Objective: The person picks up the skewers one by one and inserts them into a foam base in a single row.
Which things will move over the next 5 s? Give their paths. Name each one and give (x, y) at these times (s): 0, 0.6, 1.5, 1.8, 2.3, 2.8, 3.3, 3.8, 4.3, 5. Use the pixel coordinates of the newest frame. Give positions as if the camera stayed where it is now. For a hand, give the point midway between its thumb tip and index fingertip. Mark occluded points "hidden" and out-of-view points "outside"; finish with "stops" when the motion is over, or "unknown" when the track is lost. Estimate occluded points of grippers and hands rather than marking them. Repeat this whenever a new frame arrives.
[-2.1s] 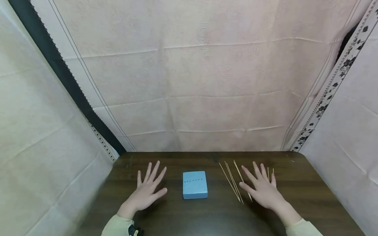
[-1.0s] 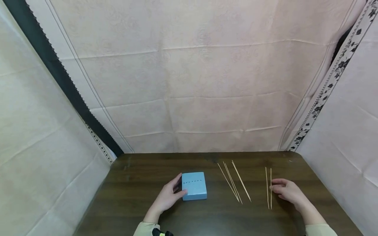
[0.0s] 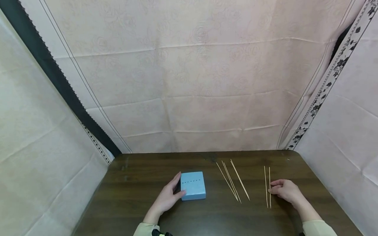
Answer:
thin wooden skewer: (270, 187) (273, 189) (276, 192) (276, 192) (276, 193) (280, 190) (273, 173) (251, 165) (228, 159) (205, 160)
right hand: (269, 187) (271, 190) (275, 194) (276, 195) (276, 196) (279, 192) (269, 180) (246, 170) (221, 167) (194, 169)

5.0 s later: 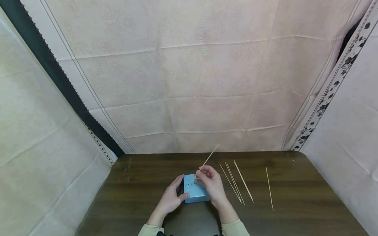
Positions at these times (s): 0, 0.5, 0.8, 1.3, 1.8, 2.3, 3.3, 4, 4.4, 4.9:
thin wooden skewer: (206, 162) (196, 164) (193, 163) (188, 167) (187, 169) stops
right hand: (196, 171) (189, 173) (187, 173) (185, 175) (184, 177) (183, 177) (183, 179) stops

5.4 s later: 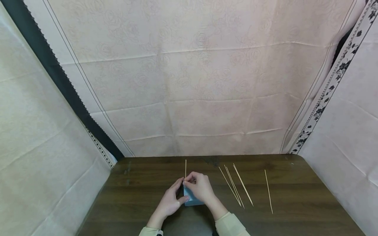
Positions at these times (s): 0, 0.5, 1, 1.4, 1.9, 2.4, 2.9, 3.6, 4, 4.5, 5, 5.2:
right hand: (183, 182) (184, 183) (188, 185) (193, 186) (200, 185) (218, 185) (241, 188) (263, 190) (268, 190) (267, 192) unknown

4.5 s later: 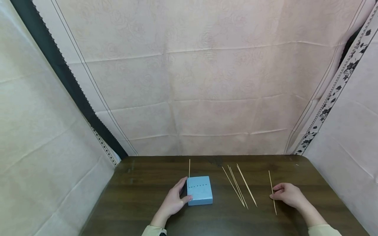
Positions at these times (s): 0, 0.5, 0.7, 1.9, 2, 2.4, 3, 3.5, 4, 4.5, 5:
thin wooden skewer: (272, 193) (273, 193) (273, 194) (271, 197) (272, 197) (272, 193) (262, 181) (248, 169) (232, 165) (216, 165) (205, 167)

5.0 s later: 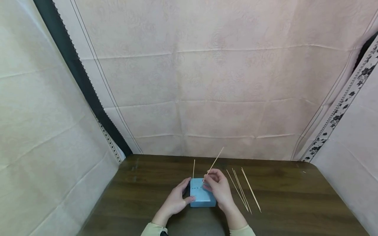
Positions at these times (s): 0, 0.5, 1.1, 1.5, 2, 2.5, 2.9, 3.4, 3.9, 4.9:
thin wooden skewer: (211, 167) (206, 168) (202, 170) (201, 171) (199, 173) stops
right hand: (205, 174) (200, 176) (197, 177) (196, 178) (195, 179) (195, 178) (194, 182) stops

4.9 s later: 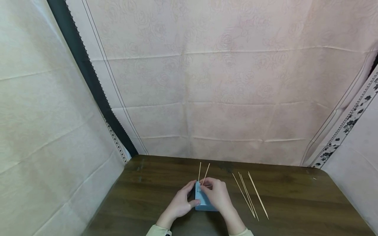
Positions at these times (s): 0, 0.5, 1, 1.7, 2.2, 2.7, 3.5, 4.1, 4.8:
right hand: (199, 185) (199, 185) (200, 185) (203, 184) (206, 183) (217, 182) (248, 187) (259, 191) (258, 195)

